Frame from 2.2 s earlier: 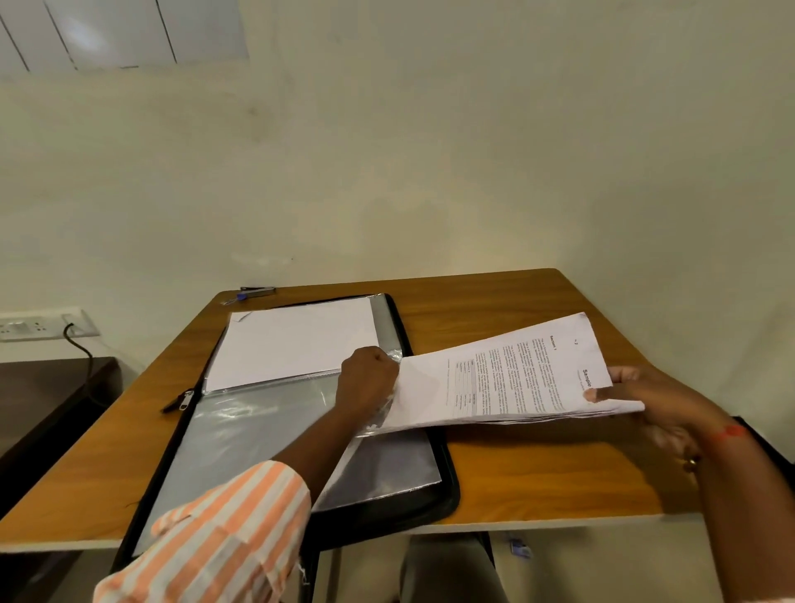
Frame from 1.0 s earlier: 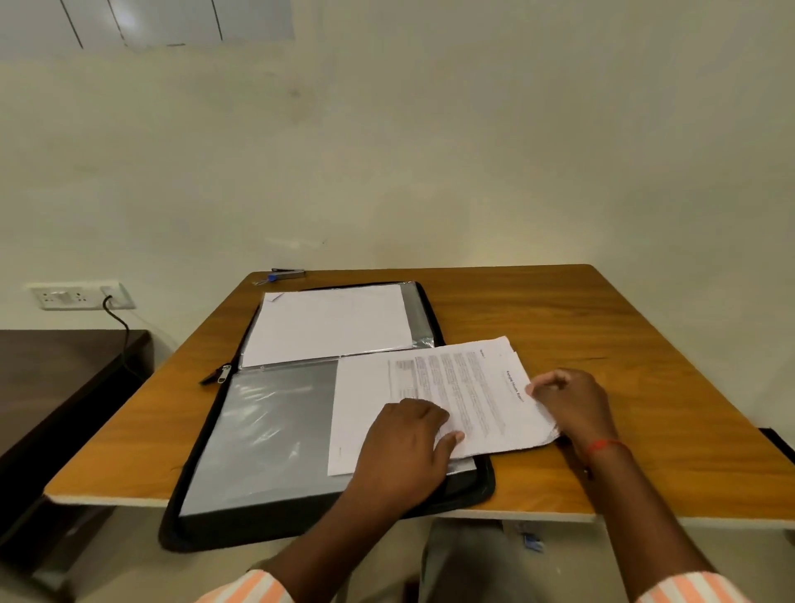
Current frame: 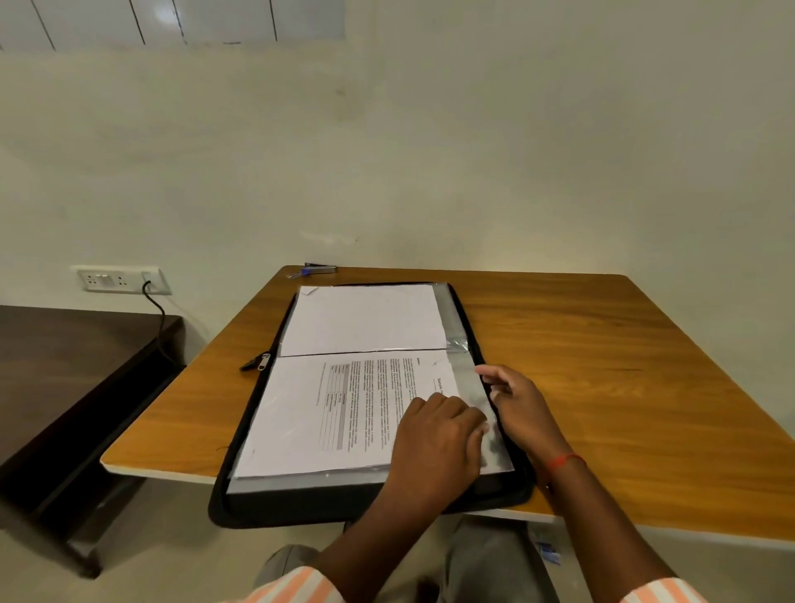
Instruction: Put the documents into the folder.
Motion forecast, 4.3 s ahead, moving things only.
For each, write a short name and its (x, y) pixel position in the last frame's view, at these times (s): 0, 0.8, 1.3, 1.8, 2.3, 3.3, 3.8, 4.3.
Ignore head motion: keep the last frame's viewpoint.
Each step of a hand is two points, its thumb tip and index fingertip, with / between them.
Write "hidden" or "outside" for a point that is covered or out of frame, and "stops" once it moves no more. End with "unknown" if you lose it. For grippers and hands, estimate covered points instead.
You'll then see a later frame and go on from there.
stack of white printed documents: (358, 410) (363, 325) (363, 311) (347, 333) (334, 366) (350, 380) (350, 380) (391, 338)
black zippered document folder: (366, 361) (371, 371) (376, 366) (387, 377) (431, 392) (427, 386) (428, 382) (426, 378)
left hand: (481, 424)/(479, 424) (393, 387)/(385, 364) (364, 354)/(353, 334) (415, 383)/(398, 354) (430, 354)/(443, 352) (330, 345)/(317, 345) (285, 341)/(268, 364) (351, 328)/(366, 327)
right hand: (500, 394)/(476, 370) (449, 314)/(451, 322) (415, 340)/(430, 333) (424, 331)/(434, 319) (412, 344)/(419, 349) (368, 368)/(386, 340) (374, 367)/(389, 346) (426, 304)/(418, 301)

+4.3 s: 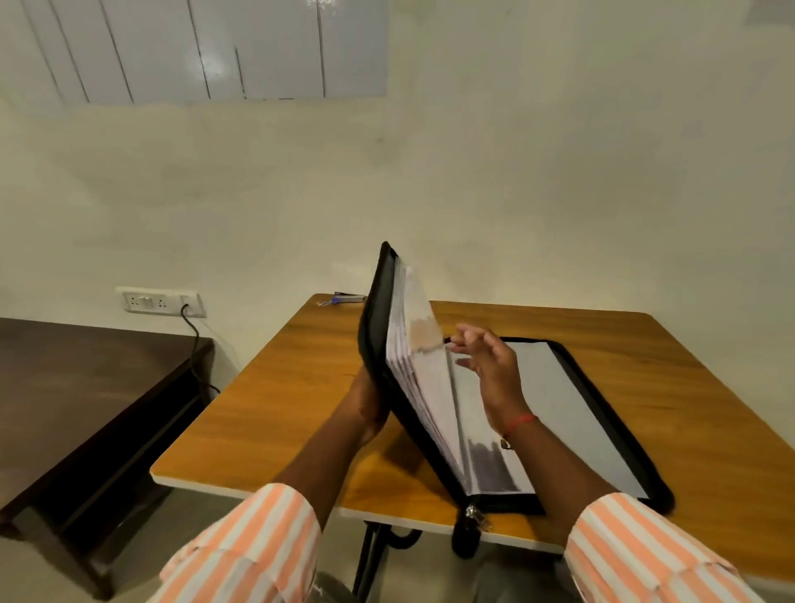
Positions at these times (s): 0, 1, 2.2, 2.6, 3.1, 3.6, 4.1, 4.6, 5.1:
black zippered document folder: (457, 408) (455, 388) (445, 387) (446, 389) (445, 390) (442, 386) (440, 378) (435, 382) (435, 386)
left hand: (393, 355)/(406, 355) (431, 391)/(423, 366) (375, 455)/(376, 443) (366, 469)/(374, 452) (365, 469)/(370, 450) (352, 460)/(361, 454) (410, 446)/(410, 404) (456, 442)/(472, 416) (403, 447)/(428, 429)
right hand: (465, 335)/(456, 332) (503, 390)/(520, 377) (369, 486)/(389, 475) (375, 479)/(390, 465) (369, 475)/(389, 478) (446, 457)/(459, 466) (486, 449)/(498, 462) (501, 455)/(517, 469) (496, 429)/(508, 440)

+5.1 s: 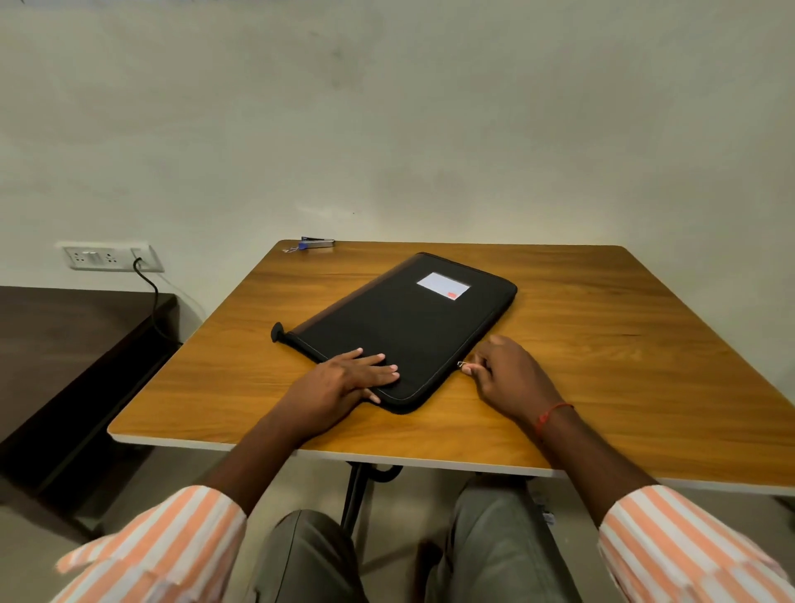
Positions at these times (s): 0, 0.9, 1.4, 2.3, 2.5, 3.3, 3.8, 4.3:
black zippered document folder: (404, 326) (398, 326) (393, 321) (384, 323) (384, 323) (395, 330) (395, 337) (293, 336)
left hand: (373, 388)/(398, 369) (435, 375)/(427, 335) (431, 360)/(438, 335) (401, 371)/(412, 349) (404, 372)/(414, 350) (458, 364)/(456, 351) (438, 335)/(433, 312) (338, 315)/(320, 298)
right hand: (466, 365)/(478, 374) (500, 357)/(504, 364) (516, 359)/(515, 362) (503, 325)/(506, 326) (501, 312)/(504, 312) (490, 310)/(507, 324) (489, 323)/(505, 341) (349, 317)/(365, 299)

